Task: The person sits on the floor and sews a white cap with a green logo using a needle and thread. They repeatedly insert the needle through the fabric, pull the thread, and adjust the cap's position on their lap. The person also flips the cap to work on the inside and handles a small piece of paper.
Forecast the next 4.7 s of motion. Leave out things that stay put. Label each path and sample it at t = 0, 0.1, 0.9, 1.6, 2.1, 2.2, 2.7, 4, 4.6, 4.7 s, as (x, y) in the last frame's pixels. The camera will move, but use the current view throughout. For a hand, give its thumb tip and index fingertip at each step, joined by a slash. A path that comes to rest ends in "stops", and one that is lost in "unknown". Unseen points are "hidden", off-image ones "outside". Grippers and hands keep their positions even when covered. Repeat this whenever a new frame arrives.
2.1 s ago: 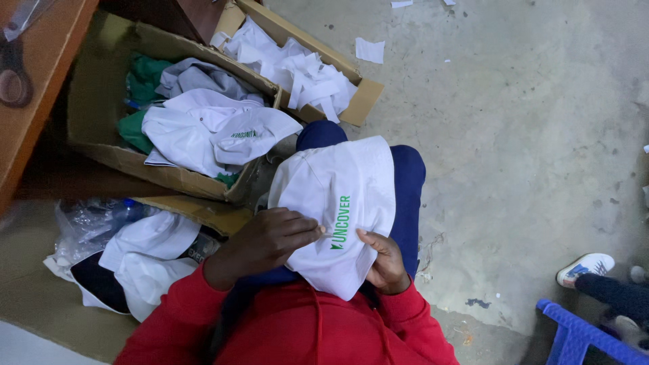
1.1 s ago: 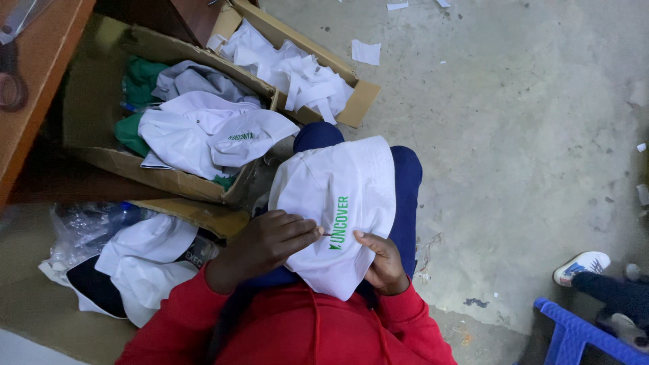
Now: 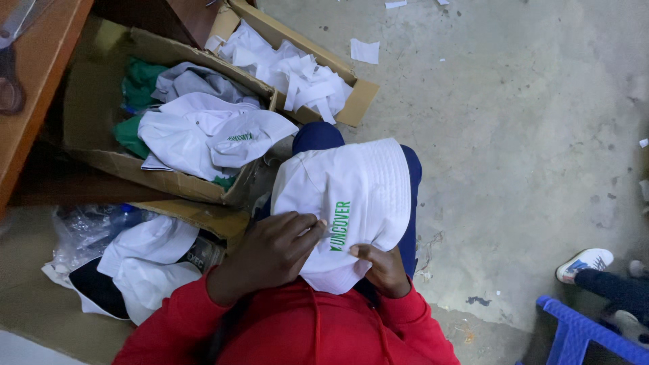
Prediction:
left hand: (319, 246)/(326, 235) (318, 246)/(325, 235) (322, 243)/(330, 232) (319, 244)/(327, 235) (321, 244)/(329, 235) (321, 244)/(328, 236) (306, 239)/(321, 239) (314, 238)/(326, 231) (319, 238)/(325, 228) (321, 238)/(326, 228)

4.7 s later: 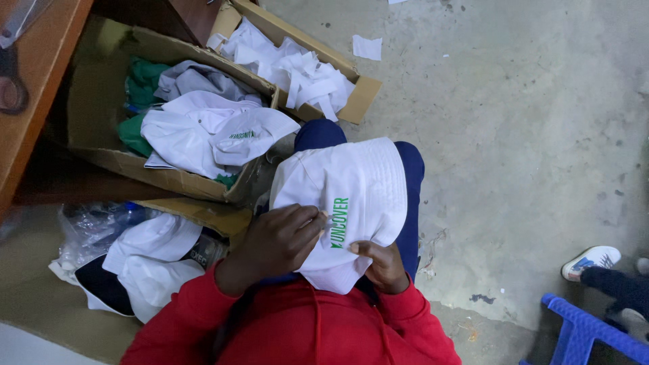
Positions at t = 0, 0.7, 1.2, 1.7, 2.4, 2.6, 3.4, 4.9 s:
right hand: (349, 252)/(348, 218) (355, 256)/(350, 221) (354, 258)/(349, 227) (353, 257)/(350, 222) (356, 256)/(351, 219) (355, 256)/(350, 221) (356, 256)/(350, 224) (365, 259)/(356, 228)

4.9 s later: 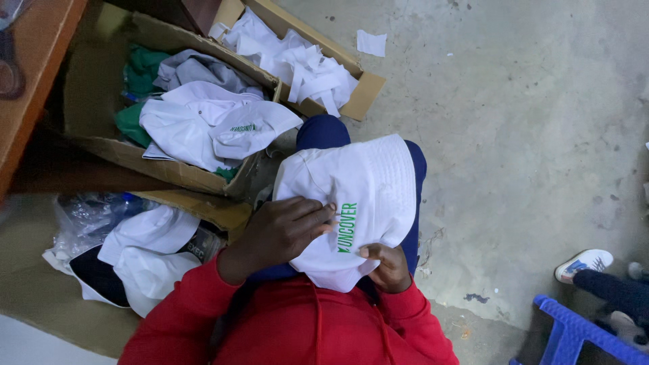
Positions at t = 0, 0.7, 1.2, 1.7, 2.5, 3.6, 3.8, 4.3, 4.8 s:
left hand: (333, 235)/(341, 218) (328, 230)/(332, 221) (323, 229)/(330, 220) (321, 228)/(330, 221) (332, 229)/(335, 214) (329, 233)/(338, 212) (330, 231)/(338, 212) (331, 231)/(339, 211) (329, 227)/(334, 216)

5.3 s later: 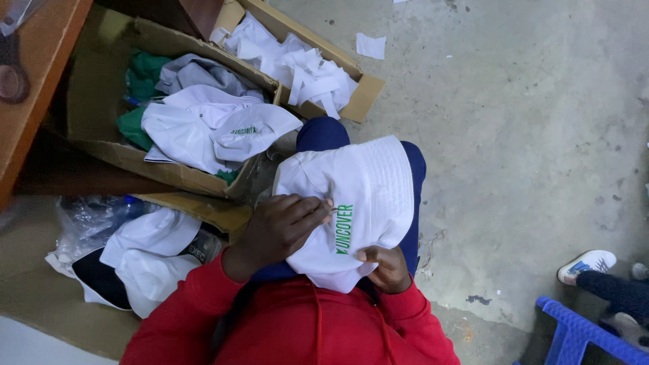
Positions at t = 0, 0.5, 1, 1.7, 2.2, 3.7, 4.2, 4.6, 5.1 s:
small metal thread snips: (332, 210) (333, 209) (331, 221) (329, 222) (330, 222) (330, 223) (331, 222) (333, 218) (334, 217)
left hand: (324, 224)/(330, 216) (317, 226)/(331, 216) (332, 241)/(335, 226) (334, 239)/(336, 225) (333, 239)/(336, 225) (333, 238)/(333, 226) (333, 238)/(336, 224) (325, 235)/(334, 227) (325, 233)/(335, 223)
right hand: (358, 258)/(348, 222) (363, 259)/(353, 230) (364, 250)/(348, 236) (364, 251)/(346, 231) (363, 253)/(348, 228) (363, 252)/(347, 226) (371, 253)/(358, 237) (368, 253)/(356, 240) (374, 251)/(365, 245)

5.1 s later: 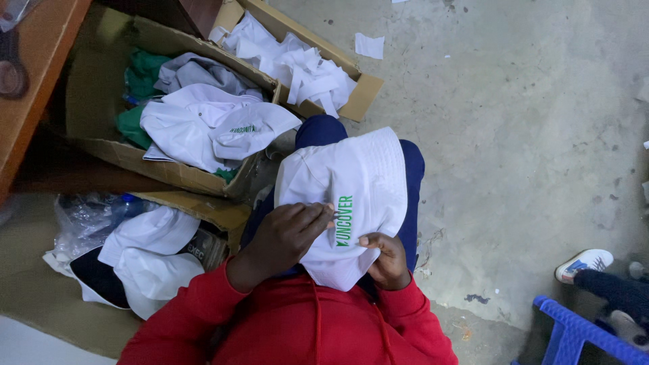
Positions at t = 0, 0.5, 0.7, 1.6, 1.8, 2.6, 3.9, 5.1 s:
white bucket hat with green logo and black lining: (341, 203) (340, 204) (337, 204) (316, 184) (314, 186) (319, 188) (300, 194) (304, 160)
small metal thread snips: (334, 214) (331, 214) (325, 220) hidden hidden (285, 180) hidden (295, 173)
white backing paper: hidden hidden hidden (337, 196) (333, 198) (335, 189) (316, 194) (321, 168)
left hand: (325, 229)/(334, 220) (325, 228)/(334, 219) (332, 240)/(334, 217) (312, 194)/(315, 192) (314, 196)/(318, 187) (308, 189)/(311, 193) (315, 193)/(307, 199) (319, 174)/(318, 183)
right hand: (373, 249)/(364, 243) (369, 253)/(358, 242) (364, 247)/(355, 239) (327, 241)/(310, 221) (312, 244)/(318, 221) (362, 171)/(363, 168) (313, 191)/(326, 188) (315, 182)/(322, 169)

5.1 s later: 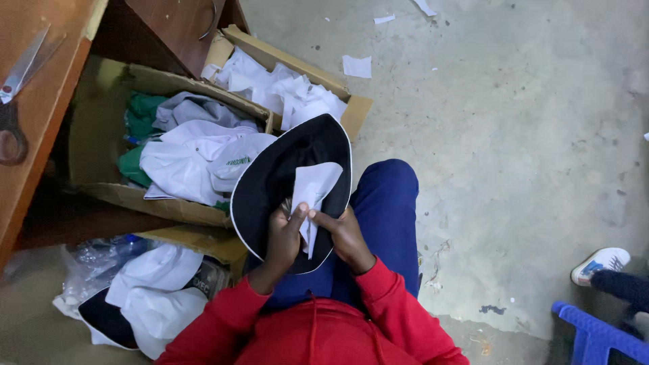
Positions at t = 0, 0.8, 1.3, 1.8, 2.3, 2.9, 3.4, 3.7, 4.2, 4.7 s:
white bucket hat with green logo and black lining: (294, 195) (301, 195) (287, 202) (290, 201) (288, 208) (291, 207) stops
white backing paper: (311, 201) (323, 203) (329, 223) (309, 205) (314, 211) (315, 210) (315, 209) (322, 207) (432, 194) (327, 199)
left hand: (309, 208)/(310, 216) (315, 218)/(307, 222) (346, 248)/(340, 250) (307, 216)/(296, 201) (305, 216)/(304, 212) (306, 213)/(305, 210) (316, 222)/(310, 216) (317, 223)/(313, 218) (315, 220)/(312, 216) (320, 225)/(322, 210)
right hand: (306, 216)/(313, 202) (312, 213)/(320, 206) (315, 213)/(320, 205) (307, 224)/(310, 207) (320, 219)/(332, 214) (315, 221)/(326, 229) (321, 217)/(326, 235) (321, 220)/(326, 236) (418, 197)/(405, 201) (325, 200)/(317, 209)

